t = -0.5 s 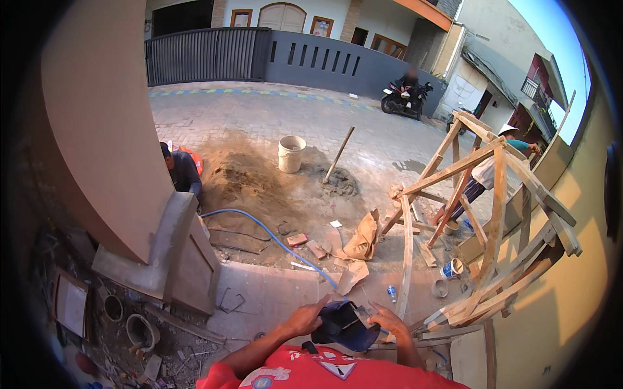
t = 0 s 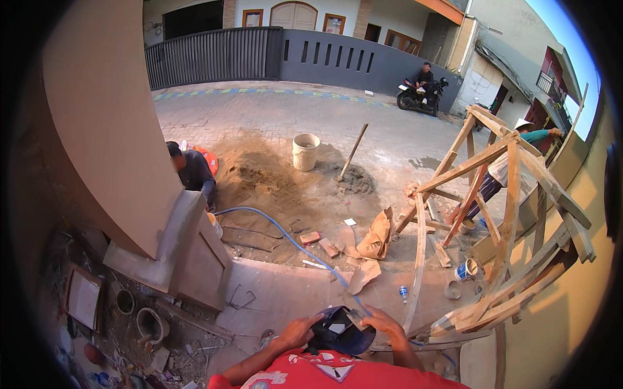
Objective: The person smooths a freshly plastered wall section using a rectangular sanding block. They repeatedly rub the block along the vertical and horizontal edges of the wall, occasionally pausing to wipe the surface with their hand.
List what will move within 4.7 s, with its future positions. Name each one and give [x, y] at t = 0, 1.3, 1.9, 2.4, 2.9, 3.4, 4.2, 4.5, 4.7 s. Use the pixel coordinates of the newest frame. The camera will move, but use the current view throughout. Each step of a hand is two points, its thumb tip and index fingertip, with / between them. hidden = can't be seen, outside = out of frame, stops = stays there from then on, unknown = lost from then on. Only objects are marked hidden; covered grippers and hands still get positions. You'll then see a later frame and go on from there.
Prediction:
dark blue cap: [341, 332] [295, 312] [281, 314] [264, 296] [229, 256] [184, 225] [181, 232] stops
gray rectangular sanding block: [356, 319] [308, 304] [295, 305] [275, 287] [246, 244] [195, 211] [188, 219] stops
left hand: [310, 333]/[322, 316] [265, 308]/[270, 292] [253, 305]/[262, 292] [235, 296]/[240, 279] [208, 270]/[199, 252] [164, 245]/[152, 228] [156, 237]/[152, 225] [158, 236]/[155, 225] [161, 238]/[159, 227]
right hand: [362, 322]/[362, 303] [312, 308]/[312, 289] [295, 310]/[299, 294] [278, 291]/[282, 273] [251, 245]/[244, 230] [203, 209]/[190, 199] [193, 222]/[187, 211] stops

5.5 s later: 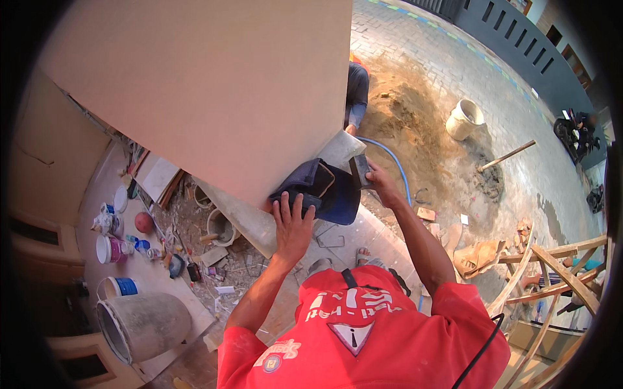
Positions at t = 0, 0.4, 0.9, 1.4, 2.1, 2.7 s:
gray rectangular sanding block: [361, 171] [362, 192] [364, 186] [361, 192] [358, 191] [356, 191]
left hand: [311, 222]/[312, 208] [306, 221]/[301, 205] [312, 224]/[314, 209] [309, 207]/[321, 190] [300, 202]/[311, 184] [301, 202]/[307, 180]
right hand: [367, 175]/[361, 156] [376, 193]/[357, 187] [376, 188]/[358, 184] [373, 193]/[356, 189] [368, 198]/[361, 176] [366, 194]/[357, 178]

